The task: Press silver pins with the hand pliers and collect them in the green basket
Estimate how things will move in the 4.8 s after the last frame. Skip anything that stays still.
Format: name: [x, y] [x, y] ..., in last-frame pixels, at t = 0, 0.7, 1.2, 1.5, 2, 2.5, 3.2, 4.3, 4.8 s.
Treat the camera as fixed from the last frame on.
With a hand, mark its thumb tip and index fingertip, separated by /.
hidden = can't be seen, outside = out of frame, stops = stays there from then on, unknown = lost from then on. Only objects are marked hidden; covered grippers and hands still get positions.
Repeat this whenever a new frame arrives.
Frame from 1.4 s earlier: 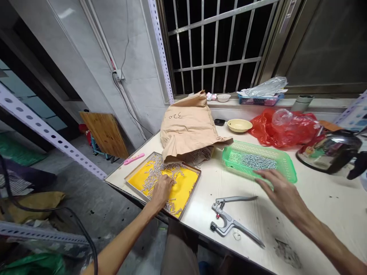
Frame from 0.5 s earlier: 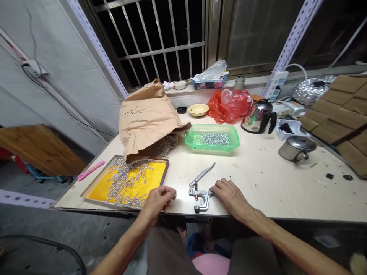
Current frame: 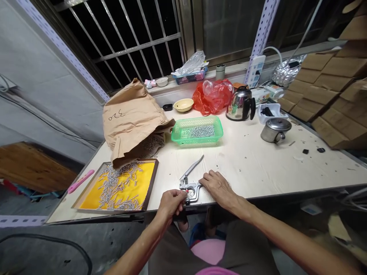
silver hand pliers: [192, 186] [194, 186] [194, 185] [194, 185] [196, 186] [201, 183] [204, 183] [192, 189] [190, 191]
left hand: [188, 191]/[185, 200] [191, 194]/[185, 201] [191, 194]/[186, 201] [191, 194]/[186, 201] [193, 192]/[186, 202] [200, 189]/[204, 172] [206, 186]/[204, 181] [215, 200]/[219, 191] unknown
right hand: [205, 184]/[202, 185] [206, 190]/[199, 167] [199, 163]/[197, 164] [197, 172]/[201, 167] [204, 189]/[205, 172] [210, 189]/[207, 175] [210, 185]/[211, 180] [192, 180]/[192, 181] [183, 197]/[185, 199]

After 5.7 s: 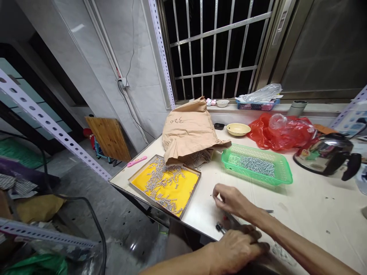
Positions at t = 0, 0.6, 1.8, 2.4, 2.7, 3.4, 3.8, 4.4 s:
silver hand pliers: [234, 222] [232, 220] [232, 220] [235, 218] [236, 216] [237, 211] [238, 212] [239, 214]
silver pin: hidden hidden hidden [214, 212] [229, 215] [232, 216] [233, 218] [236, 221]
left hand: [257, 254]/[263, 250] [176, 185]/[176, 186] [176, 189]/[172, 191] [216, 209]/[211, 207] [234, 214]/[225, 216] [241, 217]/[227, 217] [239, 221]/[225, 220] [244, 224]/[230, 226]
right hand: [220, 197]/[218, 199] [240, 178]/[237, 173] [177, 186]/[175, 189] [248, 235]/[244, 227] [259, 233]/[255, 235] [259, 222]/[256, 225] [260, 221]/[258, 224] [262, 221]/[259, 223]

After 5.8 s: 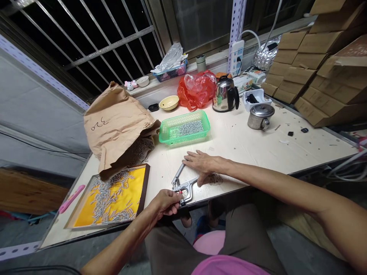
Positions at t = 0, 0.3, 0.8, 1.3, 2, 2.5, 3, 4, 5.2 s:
silver hand pliers: [186, 185] [186, 185] [189, 182] [194, 180] [192, 182] [185, 191] [182, 195] [186, 191] [185, 184]
silver pin: hidden hidden hidden hidden hidden hidden hidden [146, 200] [178, 194]
left hand: [188, 196]/[180, 204] [188, 196]/[180, 204] [189, 187]/[188, 177] [195, 184]/[194, 175] [197, 188]/[199, 178] [208, 199]/[211, 187] [142, 221]/[148, 215] [147, 202]/[148, 203] [181, 193]/[176, 200]
right hand: [199, 186]/[183, 163] [196, 185]/[188, 167] [196, 186]/[195, 173] [199, 182]/[200, 174] [197, 174]/[199, 171] [190, 168]/[190, 168] [173, 204]/[175, 207] [196, 192]/[196, 192] [199, 181]/[198, 184]

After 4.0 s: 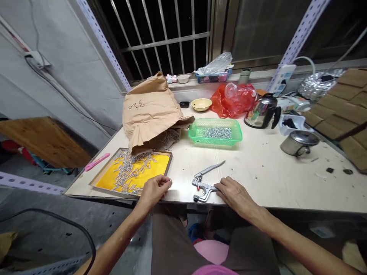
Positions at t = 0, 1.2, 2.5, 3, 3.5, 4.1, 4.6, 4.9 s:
silver hand pliers: [206, 187] [210, 179] [211, 183] [219, 181] [221, 179] [220, 180] [205, 186] [204, 186]
silver pin: [171, 181] [199, 187] [200, 191] hidden hidden hidden hidden hidden
left hand: [172, 183]/[171, 185] [204, 187]/[198, 191] [207, 193]/[201, 197] [215, 187]/[217, 172] [219, 183]/[217, 175] [219, 184]/[219, 176] [227, 197]/[234, 193] [230, 200]/[230, 194]
right hand: [218, 191]/[217, 191] [222, 182]/[220, 185] [218, 186]/[213, 167] [218, 185]/[217, 173] [224, 183]/[223, 176] [224, 184]/[224, 176] [216, 167]/[216, 167] [192, 192]/[195, 195]

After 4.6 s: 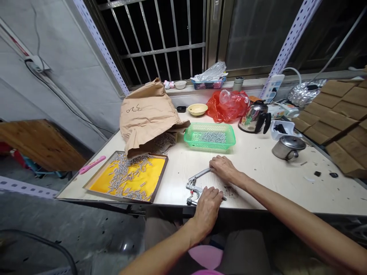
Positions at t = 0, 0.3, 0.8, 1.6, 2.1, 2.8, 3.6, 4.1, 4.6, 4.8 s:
silver hand pliers: [198, 189] [197, 189] [197, 191] [196, 190] [205, 187] [206, 185] [208, 187] [207, 184] stops
left hand: [219, 200]/[226, 196] [223, 203]/[223, 197] [217, 201]/[224, 193] [159, 202]/[165, 197] [137, 184]/[140, 184] [140, 183]/[141, 187] [152, 180]/[152, 180] [203, 187]/[196, 193] [208, 188]/[198, 194] [208, 189]/[199, 194]
right hand: [210, 170]/[210, 170] [186, 195]/[188, 198] [187, 189]/[184, 192] [191, 193]/[189, 189] [202, 189]/[198, 189] [199, 145]/[193, 144] [225, 187]/[222, 192] [221, 186]/[218, 188] stops

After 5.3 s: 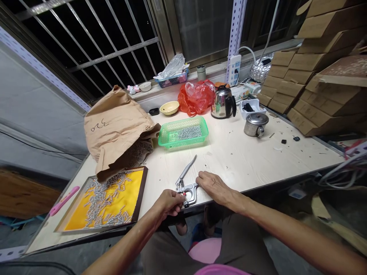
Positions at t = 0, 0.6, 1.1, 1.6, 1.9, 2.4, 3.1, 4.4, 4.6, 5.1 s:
silver hand pliers: [189, 187] [189, 187] [189, 186] [189, 187] [189, 186] [189, 187] [190, 185] [187, 186] [186, 185] [175, 197]
left hand: [191, 197]/[183, 205] [190, 197]/[184, 203] [190, 198]/[183, 204] [190, 197]/[184, 203] [191, 197]/[183, 203] [191, 195]/[182, 204] [193, 195]/[185, 203] [188, 186]/[187, 186] [187, 192]/[189, 185] [198, 206]/[201, 199]
right hand: [202, 183]/[201, 187] [195, 162]/[194, 164] [192, 161]/[193, 163] [192, 161]/[193, 163] [191, 161]/[193, 163] [192, 161]/[193, 163] [200, 182]/[200, 170] [189, 188]/[192, 183] [189, 186]/[193, 181] [184, 173]/[185, 173]

